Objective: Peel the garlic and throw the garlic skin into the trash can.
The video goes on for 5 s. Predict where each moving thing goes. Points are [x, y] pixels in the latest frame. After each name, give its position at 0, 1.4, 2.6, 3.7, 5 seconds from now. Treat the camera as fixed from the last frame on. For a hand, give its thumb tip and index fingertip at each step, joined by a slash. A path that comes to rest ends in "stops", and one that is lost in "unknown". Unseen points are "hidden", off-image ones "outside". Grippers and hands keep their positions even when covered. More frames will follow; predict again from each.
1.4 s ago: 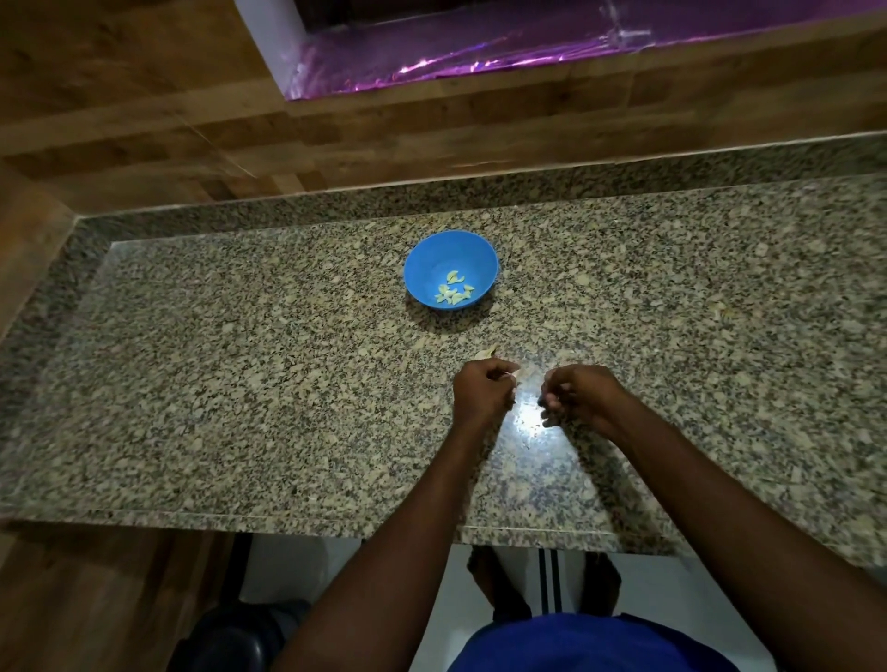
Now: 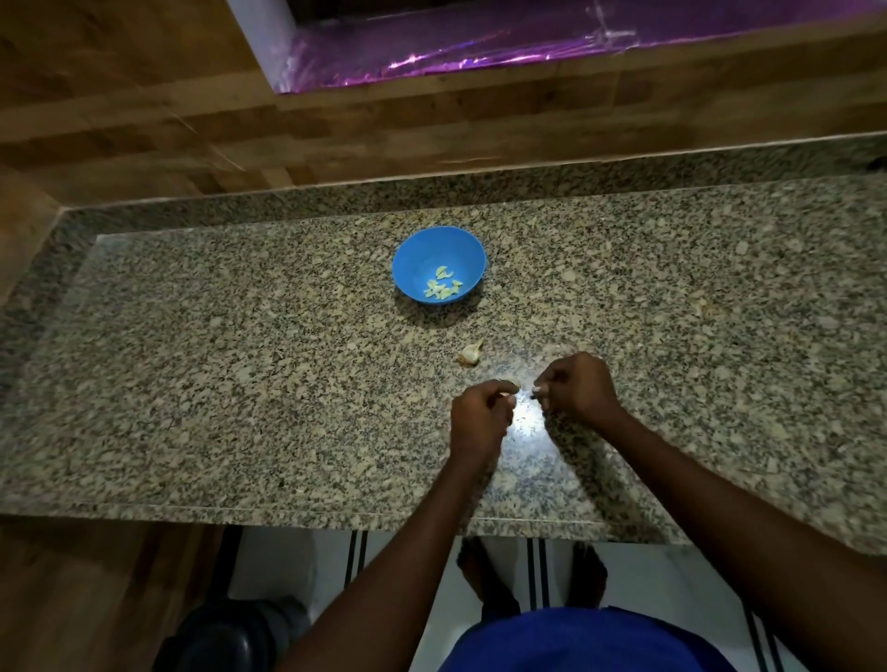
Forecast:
small garlic clove: [538, 391] [562, 372] [563, 358] [559, 349] [533, 335]
left hand: [509, 397]/[515, 391] [553, 373]/[552, 368] [555, 364]/[554, 363] [554, 352]/[558, 343] [530, 340]/[535, 335]
right hand: [541, 390]/[540, 391] [569, 369]/[570, 375] [568, 356]/[573, 367] [564, 352]/[558, 355] [576, 372]/[567, 367]

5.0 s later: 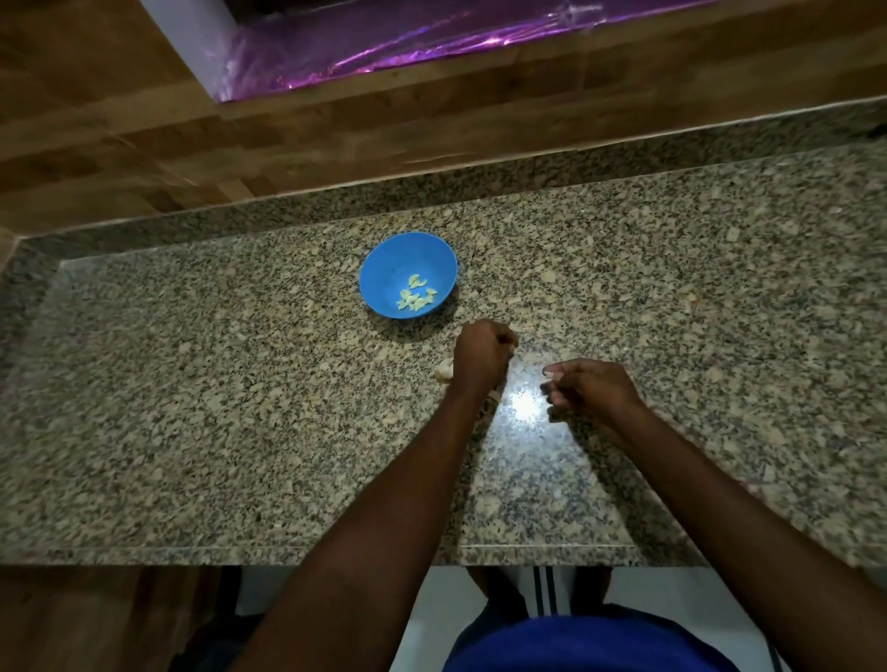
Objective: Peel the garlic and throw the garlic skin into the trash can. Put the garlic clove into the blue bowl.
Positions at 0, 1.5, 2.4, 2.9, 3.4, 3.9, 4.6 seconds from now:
papery garlic skin pieces: hidden [493, 402] [465, 393] [491, 421] [385, 509] outside outside
left hand: [509, 351]/[514, 346] [538, 448]/[539, 448] [475, 402]/[478, 402] [474, 429]/[481, 429] [382, 513]/[381, 513] outside outside
right hand: [557, 384]/[548, 379] [620, 438]/[611, 442] [562, 435]/[556, 438] [555, 436]/[554, 438] [417, 497]/[411, 490] outside outside

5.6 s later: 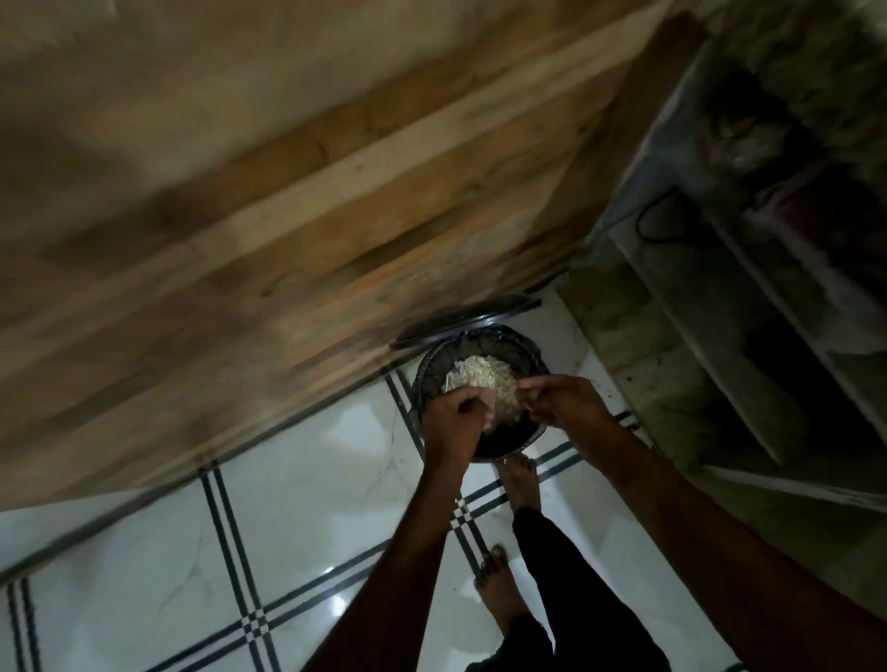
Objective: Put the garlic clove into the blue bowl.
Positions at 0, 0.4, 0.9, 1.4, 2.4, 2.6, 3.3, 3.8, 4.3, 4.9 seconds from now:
left hand: [486, 399]/[492, 398] outside unknown
right hand: [528, 402]/[522, 392] outside unknown

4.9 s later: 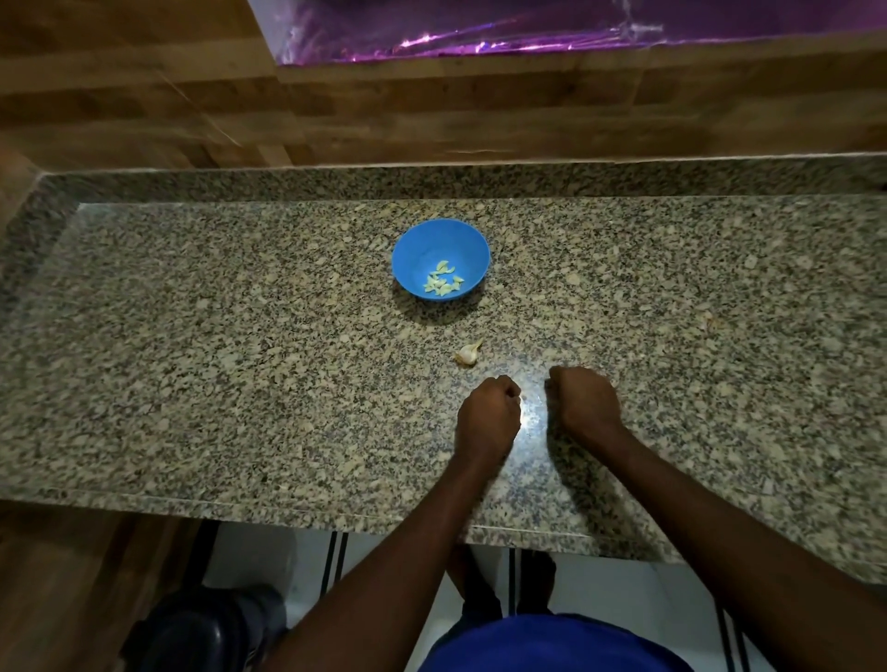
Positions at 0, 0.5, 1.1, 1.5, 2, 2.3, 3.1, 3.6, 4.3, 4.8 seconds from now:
left hand: [508, 393]/[515, 392] [512, 398]/[516, 390] [525, 395]/[530, 391] [542, 421]/[531, 376] [542, 419]/[531, 377] [539, 399]/[535, 381] [567, 395]/[567, 385] [553, 405]/[558, 400] [542, 405]/[548, 406] [534, 402]/[541, 402]
right hand: [558, 383]/[561, 394] [550, 395]/[551, 399] [571, 400]/[571, 409] [566, 402]/[568, 403] [560, 386]/[569, 389] [568, 397]/[567, 401] [583, 396]/[581, 404] [564, 406]/[580, 399] [564, 412]/[570, 407] [577, 404]/[569, 403]

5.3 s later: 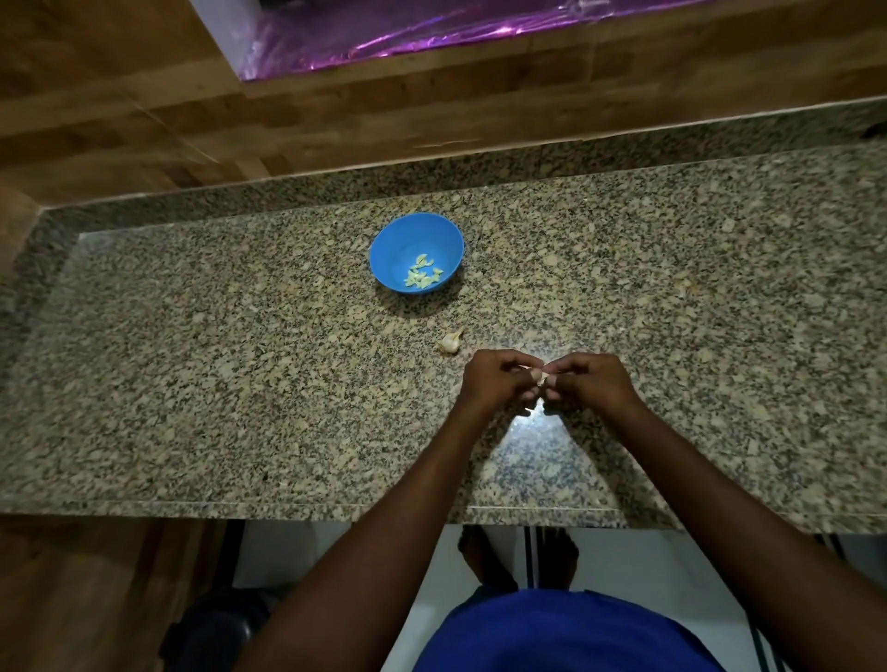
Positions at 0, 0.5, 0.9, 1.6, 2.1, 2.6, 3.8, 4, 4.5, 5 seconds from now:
small garlic clove: [541, 377] [545, 373] [545, 375] [544, 380] [548, 374] [547, 367] [558, 367] stops
right hand: [550, 385]/[549, 379] [548, 377]/[549, 387] [555, 381]/[555, 389] [565, 386]/[552, 398] [556, 367]/[551, 384] [559, 367]/[559, 382] [572, 395]/[562, 386] [571, 402]/[561, 396] [568, 383]/[562, 393] [557, 382]/[562, 384]

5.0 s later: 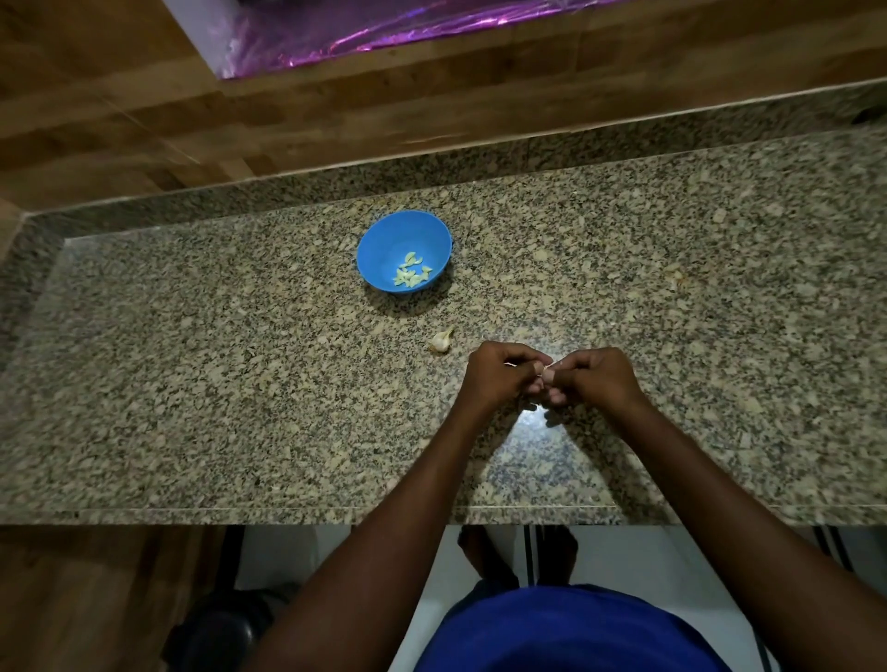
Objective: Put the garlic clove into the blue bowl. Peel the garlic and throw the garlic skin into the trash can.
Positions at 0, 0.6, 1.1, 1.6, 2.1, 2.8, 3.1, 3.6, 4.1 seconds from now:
small garlic clove: [545, 370] [543, 369] [546, 367] [542, 364] [530, 348] [537, 350] [537, 350] [537, 350] hidden
papery garlic skin pieces: hidden hidden hidden hidden hidden hidden [541, 410] [331, 491] outside
left hand: [535, 367]/[545, 364] [535, 367]/[539, 363] [533, 376]/[544, 362] [536, 374]/[540, 366] [522, 353]/[527, 344] [516, 402]/[529, 402] [527, 411]/[537, 411] [329, 487]/[320, 488] outside
right hand: [548, 380]/[553, 382] [552, 380]/[553, 385] [554, 381]/[555, 386] [552, 374]/[550, 370] [568, 384]/[567, 383] [577, 395]/[574, 397] [563, 403]/[565, 404] [396, 468]/[389, 462] outside

